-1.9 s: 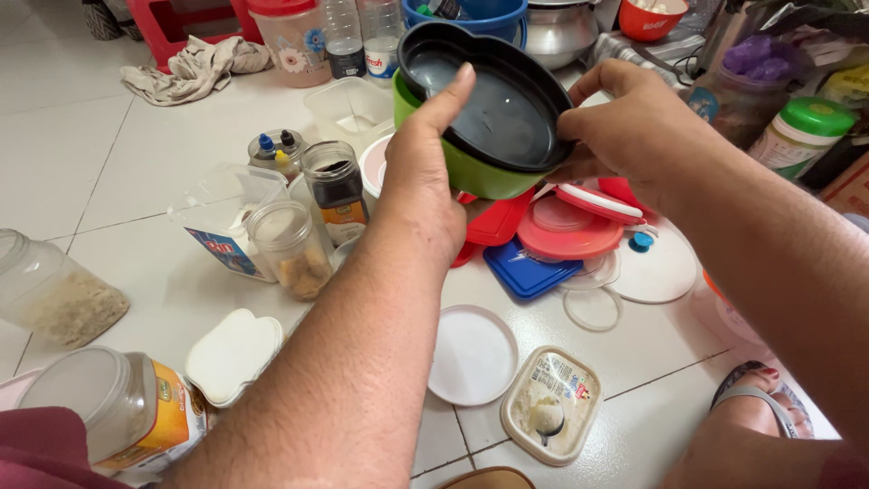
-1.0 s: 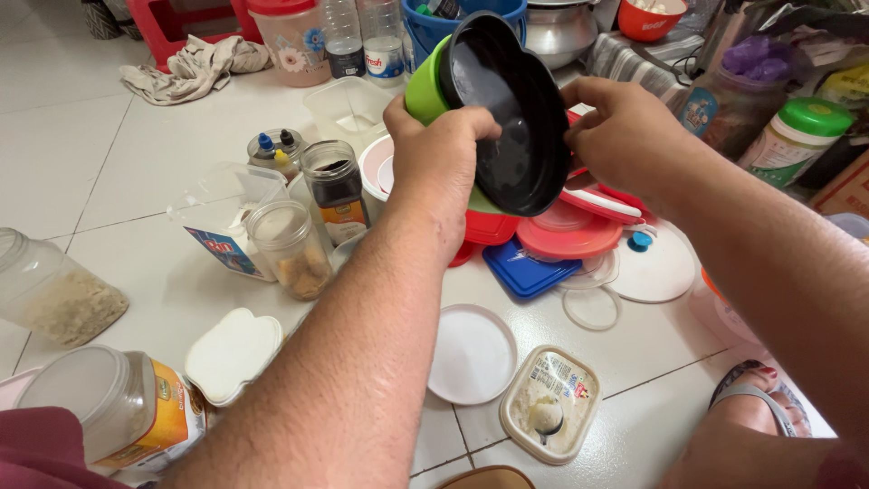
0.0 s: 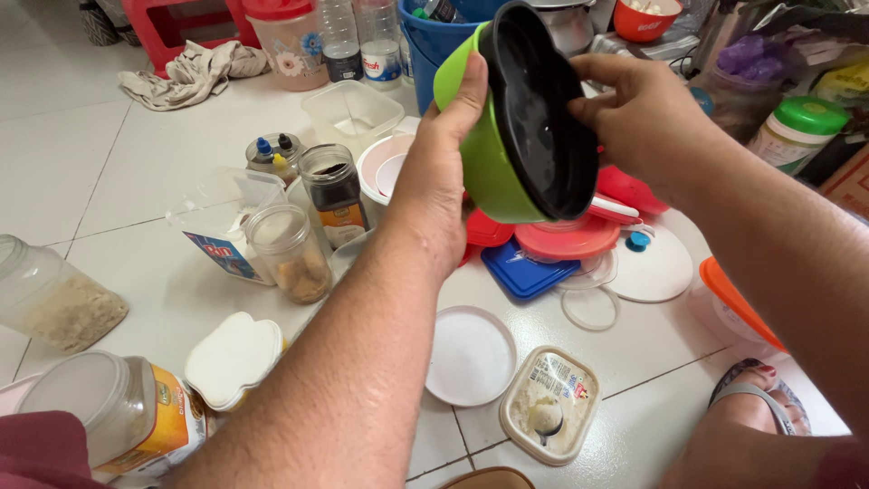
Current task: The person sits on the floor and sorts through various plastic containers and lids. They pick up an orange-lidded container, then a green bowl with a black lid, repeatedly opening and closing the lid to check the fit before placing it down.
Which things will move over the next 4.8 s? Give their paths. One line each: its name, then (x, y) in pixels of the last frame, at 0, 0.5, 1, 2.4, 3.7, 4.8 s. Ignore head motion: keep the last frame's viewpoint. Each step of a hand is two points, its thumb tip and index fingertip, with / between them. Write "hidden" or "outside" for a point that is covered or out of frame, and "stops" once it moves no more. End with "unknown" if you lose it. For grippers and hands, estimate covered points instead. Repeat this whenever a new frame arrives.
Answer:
green bowl with black lid: (521, 117) (514, 138) (522, 138) (520, 172) (423, 166) (398, 155)
left hand: (471, 57)/(489, 80) (446, 66)/(502, 106) (542, 100)/(463, 115) (475, 100)/(487, 143) (333, 176)/(400, 178) (299, 151)/(369, 131)
right hand: (570, 106)/(550, 81) (553, 136)/(546, 113) (563, 147)/(564, 115) (556, 97)/(513, 139) (458, 147)/(465, 116) (449, 179)/(462, 102)

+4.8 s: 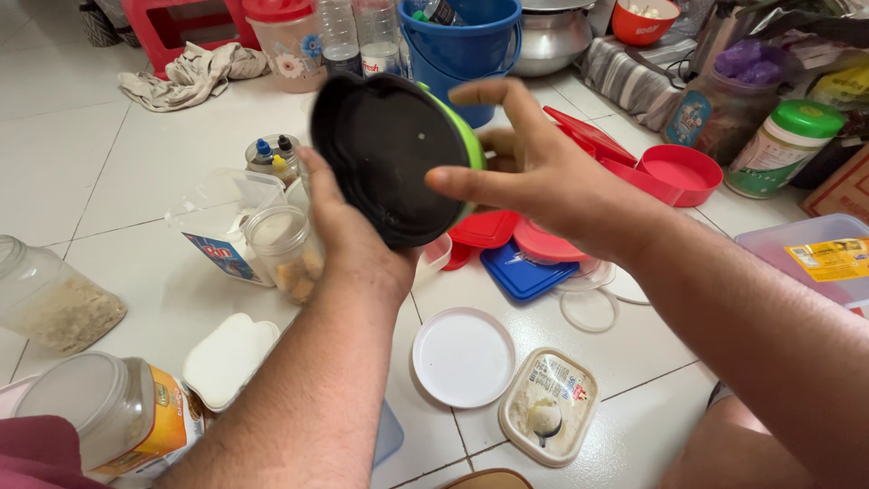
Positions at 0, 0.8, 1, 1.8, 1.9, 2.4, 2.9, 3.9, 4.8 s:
green bowl with black lid: (394, 156) (459, 226) (480, 226) (465, 195) (454, 196) (426, 206) (428, 202) (434, 216) (464, 240)
left hand: (295, 152)/(365, 132) (396, 154)/(401, 209) (362, 177)/(430, 224) (434, 136)/(441, 167) (429, 133)/(418, 170) (380, 152)/(408, 188) (404, 150)/(360, 220) (398, 194)/(414, 193) (388, 171)/(389, 213)
right hand: (444, 179)/(456, 103) (495, 184)/(490, 223) (519, 205)/(492, 250) (513, 149)/(480, 210) (519, 143)/(485, 203) (434, 252)/(465, 164) (441, 251)/(482, 161) (439, 263)/(438, 172) (498, 176)/(478, 224)

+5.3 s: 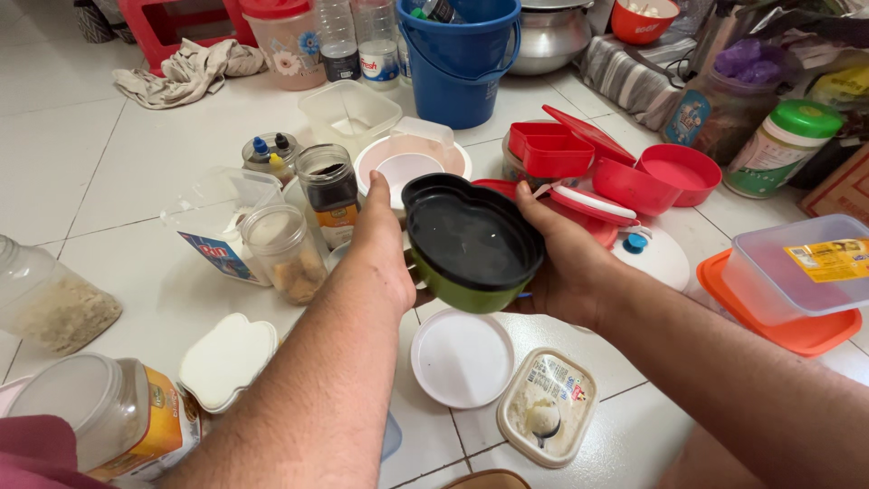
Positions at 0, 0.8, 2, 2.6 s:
green bowl with black lid: (471, 242) (598, 269) (803, 225) (808, 237)
left hand: (374, 176)/(413, 215) (415, 200)/(444, 216) (460, 200)/(478, 218) (453, 202)/(471, 220)
right hand: (523, 181)/(481, 223) (618, 267)/(608, 304) (839, 229)/(823, 246) (822, 250)/(810, 287)

